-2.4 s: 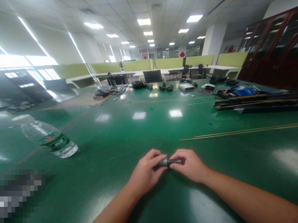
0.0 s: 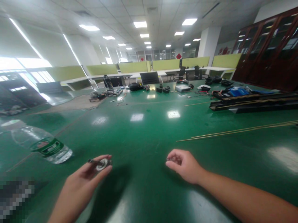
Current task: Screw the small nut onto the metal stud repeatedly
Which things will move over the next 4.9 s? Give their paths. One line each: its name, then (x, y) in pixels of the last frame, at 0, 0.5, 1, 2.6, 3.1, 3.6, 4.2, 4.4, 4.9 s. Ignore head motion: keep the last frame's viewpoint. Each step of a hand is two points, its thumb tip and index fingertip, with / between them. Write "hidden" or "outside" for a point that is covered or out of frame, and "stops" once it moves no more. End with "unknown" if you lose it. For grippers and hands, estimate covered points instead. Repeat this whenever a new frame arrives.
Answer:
small caster wheel with threaded metal stud: (102, 164) (79, 183) (36, 221) hidden hidden hidden (162, 156) (162, 155) (159, 152)
right hand: (167, 164)/(168, 162) (166, 165)/(167, 164) (166, 166)/(167, 165) (163, 180)/(166, 176) (164, 180)/(166, 177) (164, 179)/(166, 175) (170, 166)/(172, 164) stops

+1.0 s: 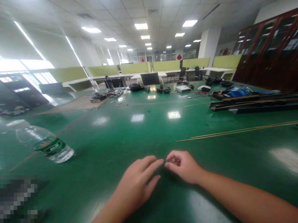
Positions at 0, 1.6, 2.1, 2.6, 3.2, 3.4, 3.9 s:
small caster wheel with threaded metal stud: (40, 216) hidden hidden hidden (162, 156) (161, 154) (159, 151)
right hand: (166, 165)/(167, 164) (163, 179)/(165, 175) (163, 179)/(166, 176) (164, 178)/(166, 174) (170, 165)/(171, 164) stops

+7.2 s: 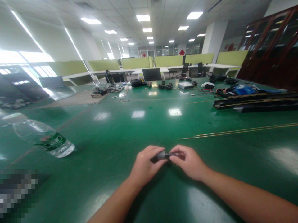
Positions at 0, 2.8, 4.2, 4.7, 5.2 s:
small caster wheel with threaded metal stud: (161, 155) (52, 203) hidden hidden (112, 152)
left hand: (165, 160)/(166, 152) (170, 169)/(176, 161) unknown
right hand: (171, 158)/(170, 156) (169, 165)/(171, 169) outside (280, 140)/(278, 153) (199, 136)/(201, 165)

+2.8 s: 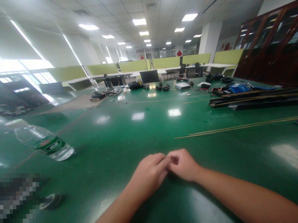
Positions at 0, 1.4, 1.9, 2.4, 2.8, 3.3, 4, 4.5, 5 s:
small caster wheel with threaded metal stud: (51, 202) hidden hidden (108, 153) (150, 152) (149, 158) (151, 158) stops
right hand: (164, 164)/(166, 168) outside (264, 135)/(263, 147) (189, 135)/(191, 162) (169, 148)/(176, 159) (163, 167)/(162, 158) (164, 168)/(161, 159) (165, 165)/(162, 156) (165, 165)/(161, 158)

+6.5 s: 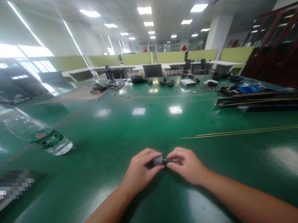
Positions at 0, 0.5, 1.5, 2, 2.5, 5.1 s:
small caster wheel with threaded metal stud: (158, 161) (156, 159) (115, 144) (91, 165) (30, 217) (94, 165)
small metal nut: (167, 160) (168, 158) (169, 154) (168, 156) (168, 158) hidden
left hand: (161, 165)/(163, 157) (159, 164)/(161, 155) (117, 143)/(118, 138) unknown
right hand: (169, 165)/(167, 162) (168, 163)/(168, 160) (167, 158)/(168, 156) (168, 161)/(167, 158) (167, 162)/(167, 160) (165, 170)/(165, 168)

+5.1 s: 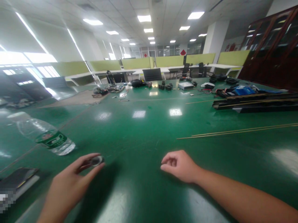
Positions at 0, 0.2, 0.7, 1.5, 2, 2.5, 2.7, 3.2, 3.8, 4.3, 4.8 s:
small caster wheel with threaded metal stud: (96, 161) (145, 152) (155, 154) (153, 157) (155, 158) (157, 157) (156, 157) (155, 157) (153, 155) (151, 154) (144, 147)
left hand: (103, 163)/(99, 157) (146, 155)/(147, 147) (155, 160)/(157, 150) (156, 161)/(159, 154) (159, 163)/(160, 156) (160, 162)/(161, 155) (160, 162)/(160, 155) (159, 161)/(159, 155) (157, 160)/(156, 153) (156, 159)/(155, 152) (149, 151)/(146, 145)
right hand: (162, 168)/(162, 166) (165, 163)/(163, 160) (166, 165)/(162, 156) (167, 165)/(162, 154) (167, 165)/(162, 154) (164, 163)/(163, 159) (164, 162)/(163, 159) (165, 161)/(163, 159) (165, 159)/(165, 156) (165, 157)/(165, 155) (167, 152)/(168, 153)

